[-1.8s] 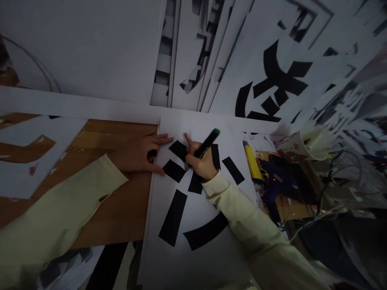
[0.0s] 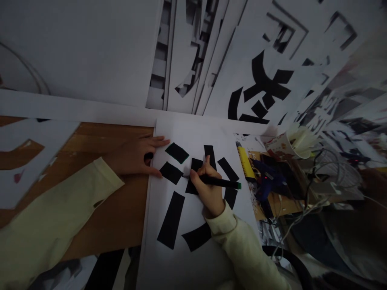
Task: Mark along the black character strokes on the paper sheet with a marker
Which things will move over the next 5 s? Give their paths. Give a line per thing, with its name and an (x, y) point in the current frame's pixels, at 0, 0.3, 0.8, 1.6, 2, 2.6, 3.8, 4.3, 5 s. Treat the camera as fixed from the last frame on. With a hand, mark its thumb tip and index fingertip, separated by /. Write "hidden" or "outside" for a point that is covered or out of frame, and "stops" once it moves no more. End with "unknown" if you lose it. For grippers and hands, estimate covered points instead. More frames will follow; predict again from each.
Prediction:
black marker with green end: (215, 181) (214, 183) (214, 183) (215, 186) (217, 179) (188, 165) (190, 167) (189, 167) (193, 166)
left hand: (162, 178)/(160, 163) (162, 178)/(160, 163) (162, 178)/(162, 162) (163, 178)/(162, 162) (159, 180)/(168, 159) (156, 185)/(147, 167) (159, 178)/(160, 161) (158, 182)/(160, 164) (158, 181)/(162, 164)
right hand: (192, 171)/(201, 181) (189, 173)/(200, 185) (191, 172)/(200, 184) (188, 176)/(198, 187) (184, 166)/(195, 174) (164, 161)/(175, 171) (167, 164)/(178, 173) (166, 164)/(176, 173) (171, 167)/(182, 173)

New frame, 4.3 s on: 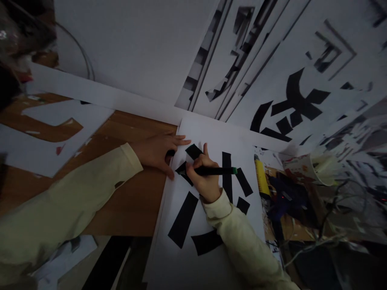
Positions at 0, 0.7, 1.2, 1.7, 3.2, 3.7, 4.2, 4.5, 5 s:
black marker with green end: (212, 171) (216, 171) (217, 172) (217, 169) (210, 170) (212, 169) (214, 169) (215, 168) (230, 173)
right hand: (188, 163)/(197, 174) (193, 167)/(203, 176) (195, 170)/(206, 177) (196, 172)/(208, 179) (186, 162)/(195, 174) (188, 161)/(195, 173) (191, 158)/(199, 171) (194, 157)/(201, 170) (208, 154)/(209, 168)

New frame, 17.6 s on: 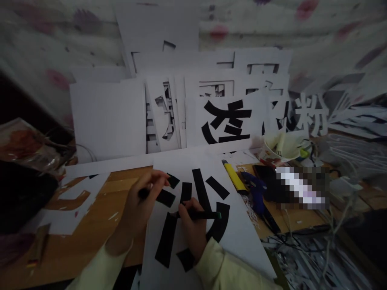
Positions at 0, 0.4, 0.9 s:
black marker with green end: (200, 215) (201, 214) (190, 203)
right hand: (181, 204)/(187, 215) (183, 201)/(188, 215) (172, 200)/(179, 210)

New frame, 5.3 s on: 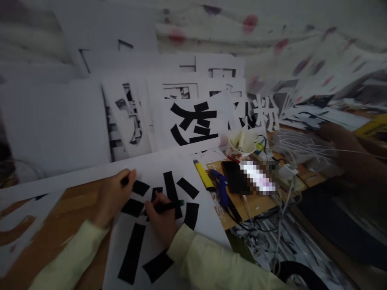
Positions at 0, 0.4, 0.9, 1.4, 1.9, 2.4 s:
black marker with green end: (167, 206) (155, 208) (155, 208) (155, 208) (156, 209) (158, 207)
black marker cap: (125, 180) (145, 188) stops
right hand: (148, 203)/(155, 211) (138, 209)/(148, 216) (138, 210)/(146, 216) (139, 210)/(146, 216) (142, 211)/(147, 217) (143, 212)/(149, 216)

